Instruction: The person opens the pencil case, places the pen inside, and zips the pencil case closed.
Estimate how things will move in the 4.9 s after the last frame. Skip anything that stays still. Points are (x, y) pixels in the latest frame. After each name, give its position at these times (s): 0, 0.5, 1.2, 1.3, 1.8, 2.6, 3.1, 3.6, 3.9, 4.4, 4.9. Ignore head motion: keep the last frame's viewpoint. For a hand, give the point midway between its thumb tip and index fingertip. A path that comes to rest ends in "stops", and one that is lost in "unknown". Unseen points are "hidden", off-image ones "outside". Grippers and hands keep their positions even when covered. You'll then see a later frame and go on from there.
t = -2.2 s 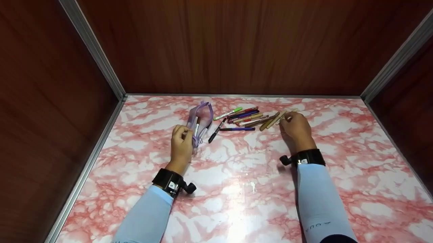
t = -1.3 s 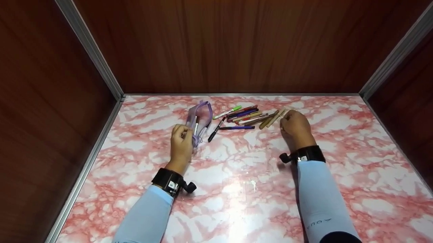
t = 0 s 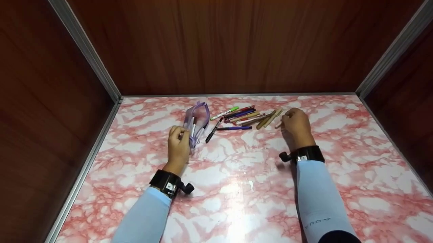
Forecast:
cream pen: (279, 124) (286, 111) (265, 101) (259, 100) (230, 103) (197, 121) (196, 127) (196, 127) (196, 127) (196, 127) hidden
right hand: (288, 114) (289, 108) (266, 98) (260, 99) (230, 103) (199, 122) (222, 118) (260, 105) (273, 104) (274, 109) (273, 113)

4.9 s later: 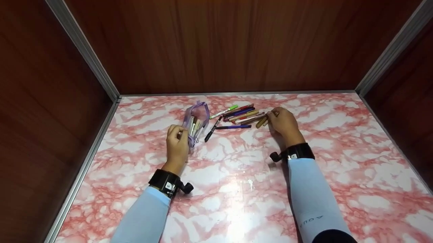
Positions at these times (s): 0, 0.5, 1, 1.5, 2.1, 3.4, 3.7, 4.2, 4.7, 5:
beige pen: (269, 119) (273, 121) (273, 123) (273, 118) (273, 112) (212, 125) (210, 128) (208, 130) (207, 130) (212, 131)
right hand: (272, 111) (277, 111) (279, 116) (279, 116) (277, 107) (222, 110) (221, 114) (214, 124) (214, 124) (215, 121)

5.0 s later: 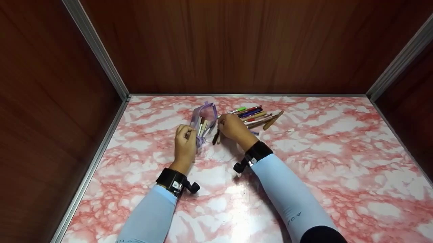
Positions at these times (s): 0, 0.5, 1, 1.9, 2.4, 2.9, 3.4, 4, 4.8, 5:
beige pen: (219, 132) (215, 121) (209, 120) (205, 127) (205, 127) (205, 127) hidden hidden hidden hidden
brown pen: (260, 122) (260, 122) (260, 122) (260, 122) (260, 122) (262, 126) (268, 128) (268, 130) (269, 116) (265, 112)
right hand: (222, 122) (221, 110) (211, 113) (247, 114) (267, 115) (268, 118) (270, 122) (272, 122) (272, 108) (268, 107)

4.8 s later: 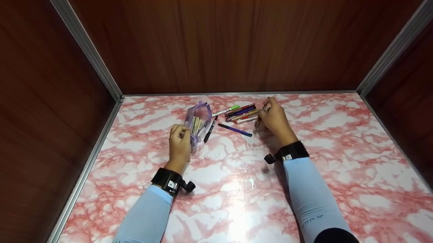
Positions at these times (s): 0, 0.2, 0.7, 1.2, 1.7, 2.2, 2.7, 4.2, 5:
brown pen: (262, 113) (258, 110) (243, 107) (222, 110) (203, 120) (201, 127) stops
right hand: (265, 105) (261, 105) (246, 103) (224, 106) (204, 117) (207, 122) (240, 112) (275, 112) (272, 116)

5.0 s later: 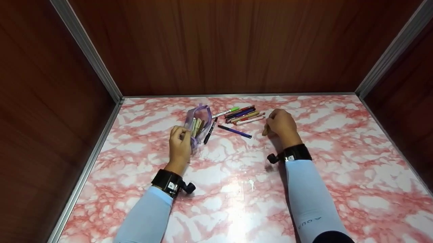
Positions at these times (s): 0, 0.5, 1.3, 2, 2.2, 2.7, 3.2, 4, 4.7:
gold-brown capped pen: (267, 126) (253, 115) (217, 119) (207, 121) (204, 122) (198, 128) hidden hidden hidden
right hand: (271, 117) (257, 107) (221, 114) (213, 113) (209, 114) (204, 123) (230, 124) (238, 128) (239, 128)

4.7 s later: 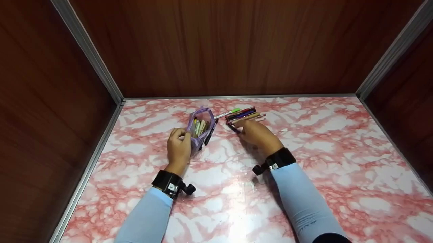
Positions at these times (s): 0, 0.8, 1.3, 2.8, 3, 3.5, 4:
blue pen: (236, 130) (237, 125) (234, 116) (199, 130) (193, 129) hidden hidden
right hand: (239, 130) (238, 122) (237, 112) (204, 124) (211, 122) (213, 130) (213, 134)

